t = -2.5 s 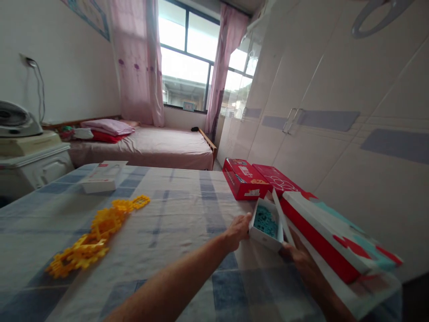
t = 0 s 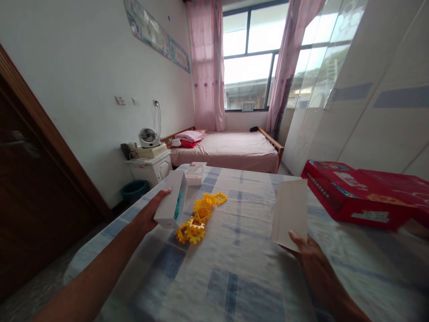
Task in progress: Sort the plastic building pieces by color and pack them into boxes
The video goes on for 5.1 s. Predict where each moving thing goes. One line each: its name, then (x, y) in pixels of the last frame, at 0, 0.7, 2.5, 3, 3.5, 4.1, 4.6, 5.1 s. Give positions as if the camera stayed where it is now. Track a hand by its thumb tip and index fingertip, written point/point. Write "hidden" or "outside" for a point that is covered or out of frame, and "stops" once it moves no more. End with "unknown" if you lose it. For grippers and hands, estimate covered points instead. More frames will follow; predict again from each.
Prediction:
small white box: (172, 200) (190, 196) (238, 225) (222, 176) stops
small white box lid: (290, 213) (292, 219) (253, 216) (221, 167) (211, 169) stops
teal plastic building pieces: (179, 204) (200, 207) (194, 206) stops
left hand: (173, 191)/(178, 193) (194, 193)/(186, 181) (228, 208)/(244, 209) unknown
right hand: (289, 230)/(280, 225) (293, 231)/(283, 229) (267, 219)/(259, 219) (227, 169)/(225, 173) (224, 187)/(221, 193) outside outside unknown

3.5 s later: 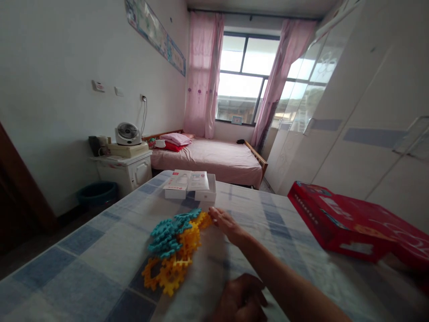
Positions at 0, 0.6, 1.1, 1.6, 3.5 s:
right hand: (214, 207)/(209, 212) outside outside unknown

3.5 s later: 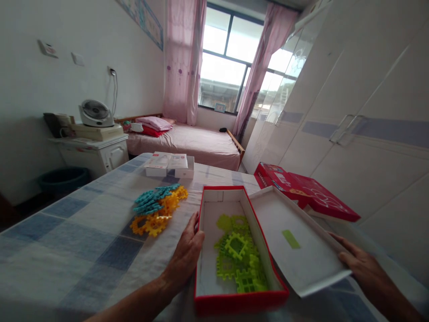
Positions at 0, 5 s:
plain red shoebox: (235, 246) (215, 165)
white, teal and red shoebox lid: (295, 237) (233, 191)
green plastic building pieces: (239, 255) (182, 211)
left hand: (206, 231)/(203, 210) (155, 170)/(160, 168)
right hand: (338, 245)/(323, 233) (232, 165)/(231, 166)

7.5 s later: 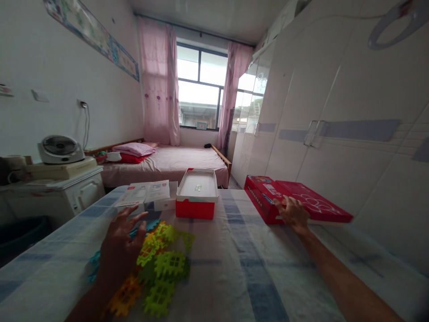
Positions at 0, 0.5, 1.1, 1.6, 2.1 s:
red printed box with hinged lid: (268, 198) (278, 199) (272, 216) (283, 255) (285, 256)
left hand: (145, 223)/(148, 215) (223, 252)/(232, 240) outside/(265, 321) (221, 285)/(238, 272) (278, 292)/(289, 277)
right hand: (276, 201)/(284, 195) (272, 206)/(274, 202) (288, 224)/(290, 226) (293, 267)/(289, 252) (267, 248)/(261, 226)

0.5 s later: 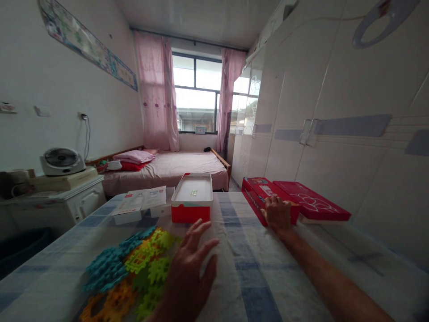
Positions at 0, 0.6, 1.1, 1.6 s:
red printed box with hinged lid: (268, 200) (261, 218) (266, 256) (271, 257)
left hand: (210, 257)/(219, 244) outside (209, 290)/(227, 275) (265, 294)/(277, 278)
right hand: (265, 207)/(266, 203) (279, 225)/(282, 227) (281, 268)/(279, 253) (258, 250)/(253, 228)

